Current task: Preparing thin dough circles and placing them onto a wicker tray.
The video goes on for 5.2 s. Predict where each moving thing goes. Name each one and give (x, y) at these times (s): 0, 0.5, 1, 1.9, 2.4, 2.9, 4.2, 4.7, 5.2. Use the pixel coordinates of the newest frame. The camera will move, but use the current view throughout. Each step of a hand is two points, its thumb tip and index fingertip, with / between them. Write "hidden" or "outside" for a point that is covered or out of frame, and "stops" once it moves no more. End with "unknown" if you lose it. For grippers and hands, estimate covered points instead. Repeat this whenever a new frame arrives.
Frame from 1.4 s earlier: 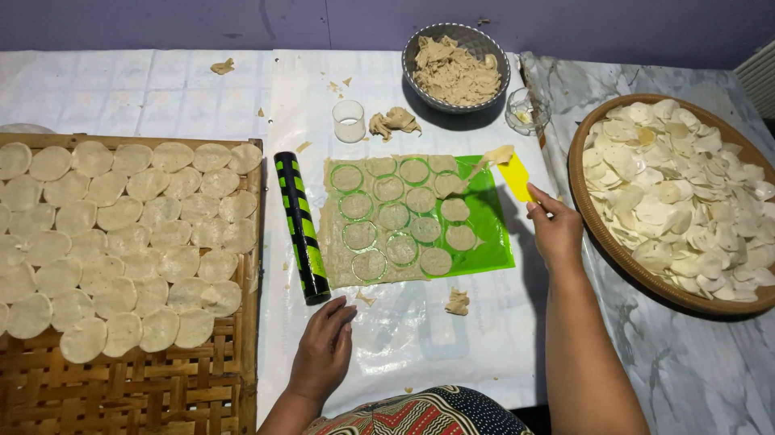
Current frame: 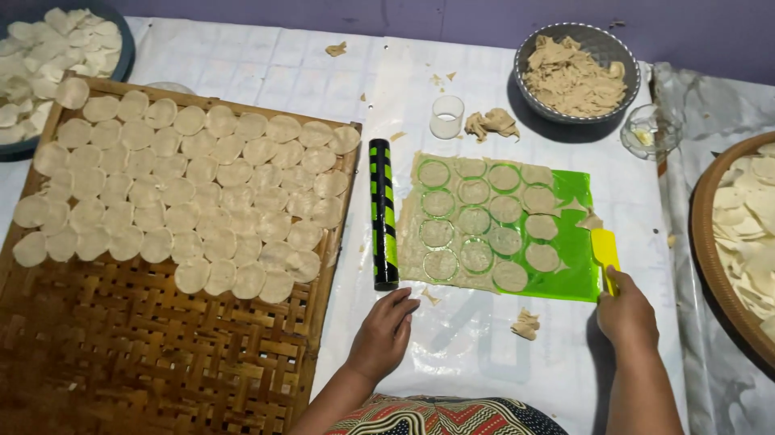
yellow spatula: (605, 250) (639, 286) (567, 291) (443, 302) (419, 290) (424, 288) (556, 304) (537, 295) (510, 283)
thin dough circle: (542, 257) (542, 257) (542, 257) (418, 289) (275, 272) (164, 262) (169, 269) (160, 262) (160, 262)
thin dough circle: (510, 277) (510, 277) (510, 277) (510, 277) (510, 277) (510, 277) (510, 277) (518, 271) (487, 263)
left hand: (409, 320)/(416, 303) (411, 324)/(419, 306) (412, 321)/(420, 305) (404, 284)/(419, 283) (267, 277)/(269, 267) (164, 269)/(164, 261) (165, 261)/(143, 253) (292, 258)/(281, 238) (418, 276)/(442, 280)
right hand: (606, 297)/(611, 273) (652, 331)/(657, 309) (585, 327)/(587, 310) (481, 327)/(464, 306) (458, 317)/(442, 296) (464, 315)/(449, 293) (580, 336)/(580, 320) (560, 322)/(558, 311) (536, 317)/(532, 295)

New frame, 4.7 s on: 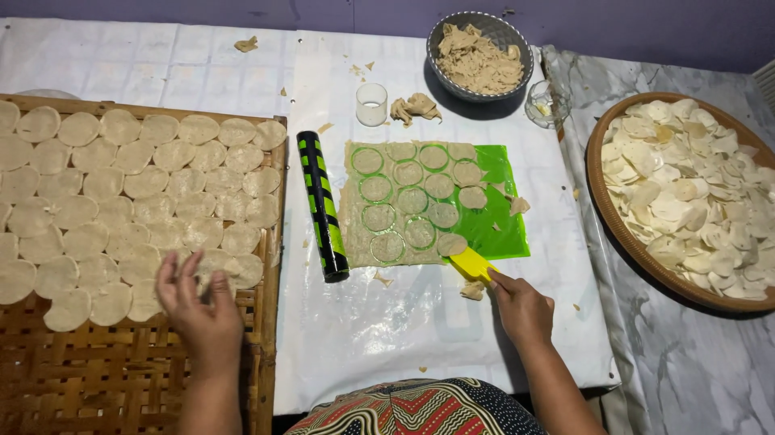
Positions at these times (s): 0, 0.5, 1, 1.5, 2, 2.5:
yellow spatula: (472, 265) (444, 257) (372, 286) (382, 272) (381, 271) (393, 272)
thin dough circle: (452, 245) (422, 242) (342, 282) (52, 313) (44, 294) hidden
left hand: (218, 270)/(202, 252) (357, 266)/(382, 267) (334, 277)/(339, 271) (42, 327)/(34, 314) (21, 306)/(21, 296) outside/(16, 273)
right hand: (495, 285)/(492, 276) (472, 284)/(466, 264) (411, 302)/(393, 285) (422, 289)/(407, 273) (422, 287)/(406, 273) (431, 290)/(418, 274)

